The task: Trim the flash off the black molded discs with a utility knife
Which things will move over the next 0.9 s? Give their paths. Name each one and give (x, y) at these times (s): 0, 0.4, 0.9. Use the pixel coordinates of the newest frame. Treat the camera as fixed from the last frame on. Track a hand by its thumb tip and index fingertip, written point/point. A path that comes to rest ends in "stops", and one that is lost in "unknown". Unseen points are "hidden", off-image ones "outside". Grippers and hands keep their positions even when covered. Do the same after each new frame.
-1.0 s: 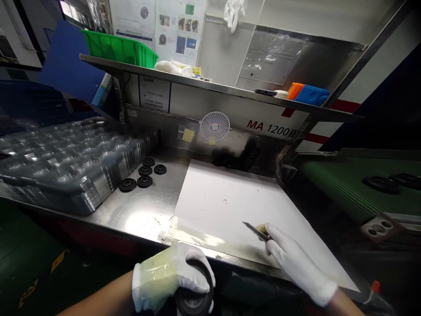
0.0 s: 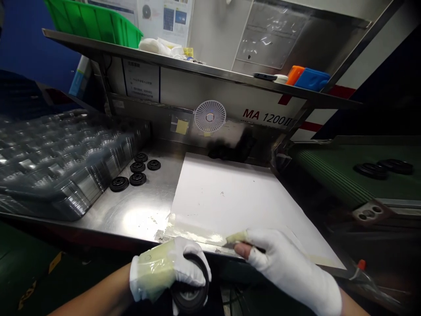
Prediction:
white utility knife: (245, 246) (228, 255) (229, 252)
black molded disc: (190, 284) (195, 275) (195, 273)
left hand: (205, 282)/(212, 280) (207, 276)/(213, 273) (206, 274)/(214, 272)
right hand: (234, 247)/(233, 257) (222, 256)/(226, 262) (222, 252)/(230, 261)

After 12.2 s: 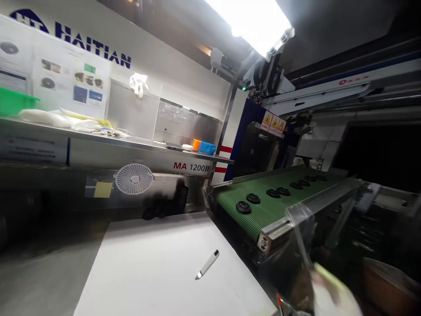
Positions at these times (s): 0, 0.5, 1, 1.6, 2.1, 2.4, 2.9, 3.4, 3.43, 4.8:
white utility knife: (208, 264) (208, 264) (193, 284) (169, 315) outside outside outside outside outside outside
black molded disc: (244, 207) (211, 223) outside outside outside outside outside outside outside outside

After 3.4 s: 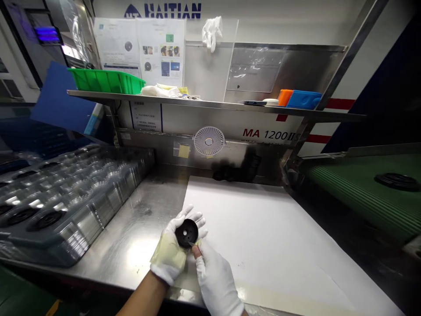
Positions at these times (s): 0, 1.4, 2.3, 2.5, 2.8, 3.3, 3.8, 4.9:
white utility knife: (195, 249) (193, 253) (198, 254) (192, 256) (202, 252) (199, 254) (194, 257) (226, 260)
black molded disc: (187, 233) (183, 236) (184, 242) (184, 237) (185, 242) (184, 243) (182, 241) (193, 291)
left hand: (186, 217)/(190, 208) (181, 217)/(182, 209) (184, 220)/(186, 216) (183, 218)/(182, 212) (186, 223)/(189, 216) (185, 224)/(189, 216) (183, 223)/(186, 216) (200, 238)/(223, 271)
right hand: (198, 247)/(192, 252) (192, 254)/(188, 259) (199, 257)/(195, 263) (194, 257)/(189, 261) (201, 255)/(197, 261) (199, 255)/(195, 261) (196, 258)/(191, 259) (223, 262)/(211, 274)

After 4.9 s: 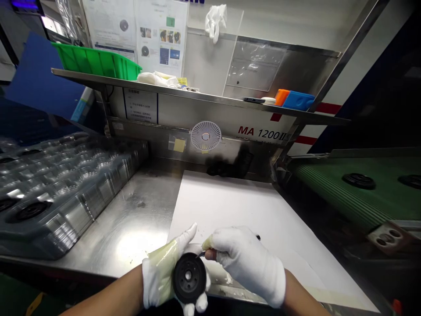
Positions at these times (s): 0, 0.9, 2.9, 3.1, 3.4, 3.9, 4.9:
white utility knife: (217, 249) (231, 259) (220, 230) (215, 226) (207, 242) (193, 248) (190, 247)
black molded disc: (189, 277) (190, 275) (142, 196) stops
black molded disc: (359, 181) (359, 181) (221, 260) (193, 254) (174, 248) (180, 249) (189, 238)
left hand: (195, 229)/(217, 259) (195, 228)/(217, 255) (210, 219)/(221, 233) (197, 220)/(201, 222) (182, 218)/(182, 212) (186, 213)/(185, 212) (185, 213)/(186, 207)
right hand: (217, 251)/(205, 261) (227, 263)/(223, 271) (218, 235)/(217, 238) (212, 230)/(209, 229) (209, 246)/(205, 255) (195, 250)/(192, 260) (194, 249)/(188, 255)

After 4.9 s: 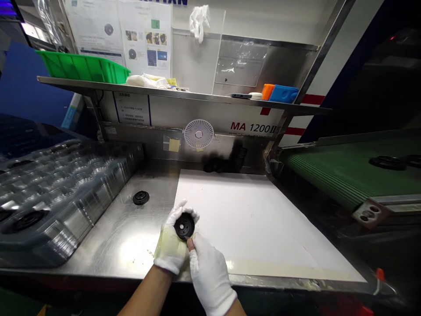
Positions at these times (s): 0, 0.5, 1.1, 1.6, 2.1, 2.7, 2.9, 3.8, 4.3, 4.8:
black molded disc: (184, 226) (183, 227) (181, 228) (180, 228) (179, 232) (181, 231) (180, 230) (180, 233) (181, 235) (181, 229)
right hand: (194, 242)/(189, 249) (194, 243)/(191, 251) (196, 242)/(193, 252) (190, 244)/(187, 253) (194, 244)/(190, 252) (196, 244)/(192, 252) (191, 248)/(187, 256) (198, 243)/(194, 251) (197, 246)/(191, 248) (189, 252)/(183, 258)

